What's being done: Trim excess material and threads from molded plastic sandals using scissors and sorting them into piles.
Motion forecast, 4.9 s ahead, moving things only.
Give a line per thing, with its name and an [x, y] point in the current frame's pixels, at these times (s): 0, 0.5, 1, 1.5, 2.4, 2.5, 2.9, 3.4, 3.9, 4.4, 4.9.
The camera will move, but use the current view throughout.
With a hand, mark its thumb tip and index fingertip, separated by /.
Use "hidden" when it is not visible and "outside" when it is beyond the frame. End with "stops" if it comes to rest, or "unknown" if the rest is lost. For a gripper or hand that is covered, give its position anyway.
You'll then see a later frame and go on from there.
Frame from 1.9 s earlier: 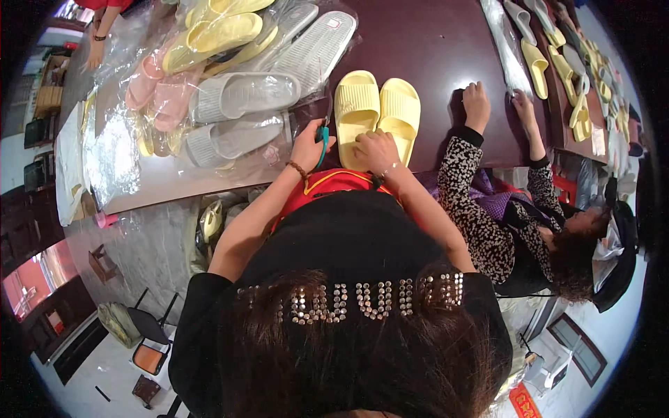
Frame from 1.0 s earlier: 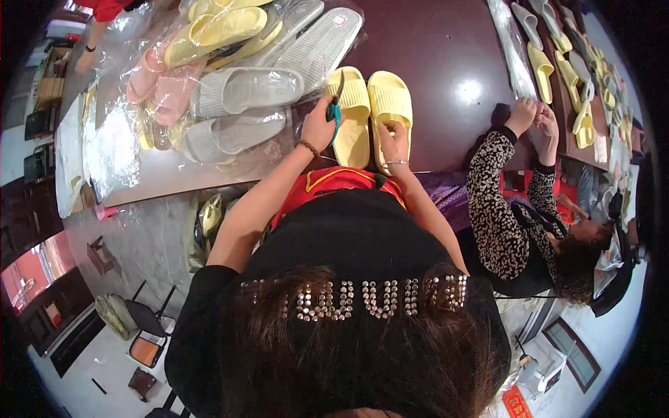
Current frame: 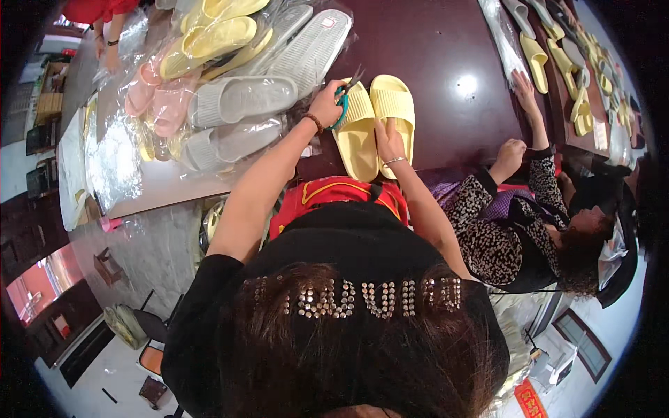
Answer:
teal-handled scissors: [345, 94] [347, 86] [352, 82] [358, 79] [354, 137] [363, 133] [350, 93] [322, 97] [343, 105] [341, 106] [345, 85]
yellow sandal, left foot: [354, 129] [358, 123] [361, 118] [365, 114] [371, 111] [371, 111] [378, 109] [380, 111] [382, 111] [389, 80] [408, 78]
yellow sandal, right foot: [393, 123] [396, 120] [399, 114] [402, 112] [414, 113] [414, 113] [419, 118] [419, 118] [422, 121] [435, 78] [462, 70]
left hand: [346, 103]/[344, 84] [348, 96]/[346, 79] [348, 91]/[348, 74] [356, 90]/[357, 69] [349, 147]/[350, 145] [360, 142]/[367, 139] [361, 105]/[365, 88] [329, 106]/[334, 92] [348, 115]/[345, 98] [350, 116]/[344, 97] [363, 86]/[354, 64]
right hand: [374, 122]/[383, 122] [381, 123]/[386, 129] [375, 122]/[381, 126] [382, 121]/[387, 120] [394, 141]/[393, 140] [394, 142]/[393, 142] [369, 156]/[365, 155] [297, 195]/[294, 193] [401, 133]/[411, 131] [407, 86]/[422, 72] [429, 81]/[438, 67]

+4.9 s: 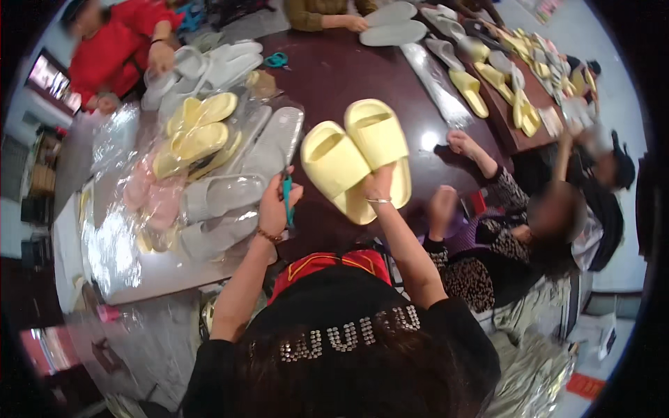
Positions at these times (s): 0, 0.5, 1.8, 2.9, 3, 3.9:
teal-handled scissors: [287, 190] [274, 217] [248, 241] [156, 222] [154, 221] [161, 113]
yellow sandal, left foot: [337, 170] [363, 166] [413, 149] stops
yellow sandal, right foot: [378, 147] [389, 145] [429, 137] stops
left hand: [301, 189]/[292, 170] [286, 216]/[278, 200] [256, 242]/[244, 231] [158, 218]/[153, 220] [155, 219]/[148, 223] [161, 103]/[158, 112]
right hand: [359, 165]/[364, 149] [384, 160]/[388, 153] [284, 182]/[285, 183] [321, 209]/[321, 209] [323, 209]/[324, 209] unknown

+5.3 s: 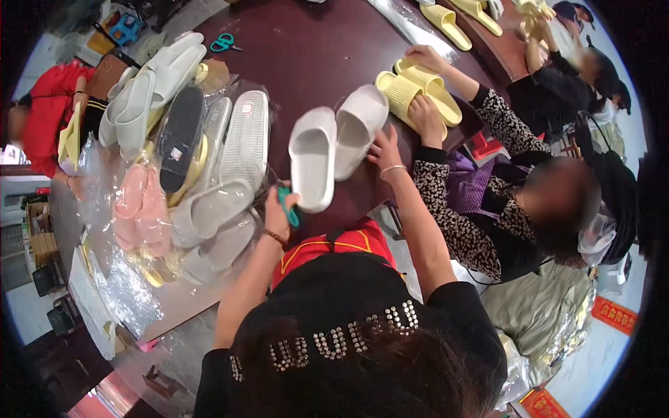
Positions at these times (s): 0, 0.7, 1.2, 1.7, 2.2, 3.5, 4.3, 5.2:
teal-handled scissors: [285, 199] [306, 205] [302, 209] [303, 207] [312, 186] [303, 198] [301, 214] [300, 203]
light gray sandal, left foot: [313, 158] [320, 156] [320, 156] [320, 156] [324, 152] [319, 162] [327, 185] [325, 187]
light gray sandal, right foot: [356, 130] [362, 146] [362, 145] [360, 143] [364, 143] [359, 156] [363, 165] [361, 168]
left hand: [295, 194]/[289, 184] [314, 208]/[305, 195] [311, 211]/[302, 197] [313, 209]/[304, 195] [320, 190]/[305, 177] [312, 200]/[302, 189] [311, 217]/[300, 203] [310, 207]/[294, 191]
right hand: [377, 128]/[386, 127] [368, 155]/[372, 144] [350, 168]/[358, 166] [347, 154]/[352, 159] [351, 146]/[353, 152] [332, 155]/[343, 157] [334, 178]/[350, 175] [339, 181]/[354, 176]

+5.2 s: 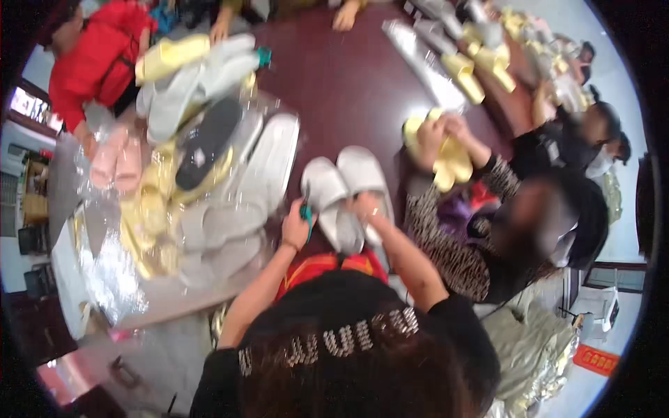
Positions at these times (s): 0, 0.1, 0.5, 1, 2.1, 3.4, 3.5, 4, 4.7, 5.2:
teal-handled scissors: [306, 212] [306, 205] [303, 201] [286, 204] [292, 221] [310, 224] [309, 226] [304, 229] [320, 234] [316, 234]
light gray sandal, left foot: [330, 203] [331, 204] [327, 200] [321, 200] [325, 179] [321, 197] [320, 198] [326, 206] stops
light gray sandal, right foot: [365, 191] [365, 192] [361, 187] [357, 189] [363, 167] [361, 177] [359, 178] [361, 189] stops
left hand: [315, 216]/[303, 200] [313, 207]/[302, 190] [308, 203]/[299, 188] [294, 210]/[286, 193] [302, 215]/[301, 207] [323, 228]/[314, 214] [324, 229]/[314, 216] [313, 233]/[303, 216] [324, 246]/[320, 227] [324, 244]/[318, 224]
right hand: [343, 199]/[357, 198] [343, 201]/[355, 198] [341, 201]/[348, 199] [336, 197]/[342, 198] [345, 179]/[348, 180] [346, 201]/[350, 201] [344, 200]/[348, 200] [347, 203]/[352, 202] stops

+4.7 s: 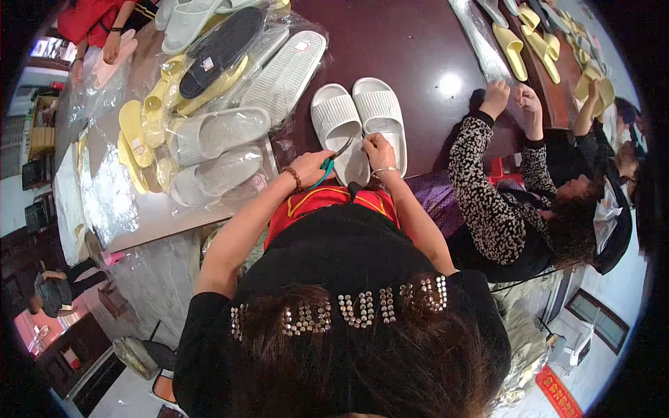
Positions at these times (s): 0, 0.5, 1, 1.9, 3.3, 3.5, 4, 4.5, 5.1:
teal-handled scissors: [330, 162] [326, 160] [320, 156] [313, 150] [324, 121] [318, 116] [307, 115] [311, 126] [300, 135]
light gray sandal, right foot: [380, 125] [381, 125] [386, 127] [377, 128] [381, 124] [389, 119] [375, 112] [375, 113] [365, 108]
left hand: [334, 175]/[332, 155] [333, 172]/[331, 151] [330, 165]/[327, 147] [324, 155]/[323, 140] [329, 128]/[318, 111] [327, 121]/[319, 104] [317, 107]/[316, 103] [324, 124]/[319, 118] [312, 128]/[310, 122]
right hand: [366, 140]/[366, 141] [369, 139]/[365, 136] [373, 129]/[372, 131] [353, 125]/[362, 135] [358, 125]/[370, 134] [368, 123]/[378, 134] [363, 122]/[366, 124] [361, 128]/[364, 131] [341, 129]/[342, 125]

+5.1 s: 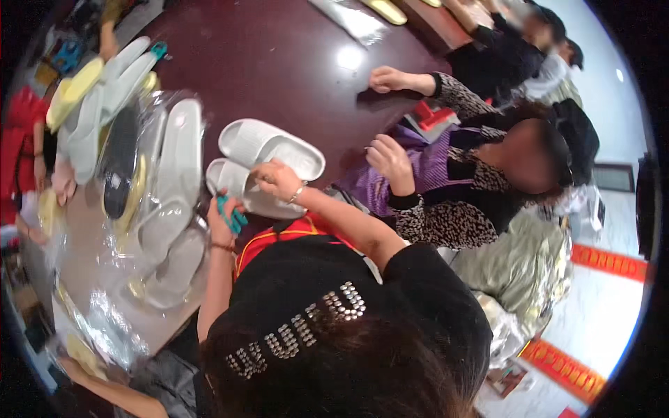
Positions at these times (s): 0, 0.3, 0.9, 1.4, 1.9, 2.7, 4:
teal-handled scissors: [226, 209] [224, 205] [229, 208] [231, 210] [215, 204] [234, 187] [255, 167]
light gray sandal, left foot: [251, 189] [254, 183] [258, 184] [258, 187] [243, 163] [244, 180] [249, 184]
light gray sandal, right foot: [272, 149] [275, 144] [280, 146] [280, 148] [281, 125] [283, 144] [280, 146]
left hand: [233, 197]/[228, 189] [231, 193]/[227, 187] [234, 196]/[232, 189] [236, 198]/[234, 192] [224, 194]/[214, 182] [248, 188]/[236, 172] [253, 149]/[262, 156]
right hand: [260, 184]/[259, 179] [261, 159]/[260, 164] [269, 157]/[269, 158] [260, 171]/[266, 166] [276, 155]/[283, 153] [273, 166]/[281, 157] [278, 140]/[283, 154]

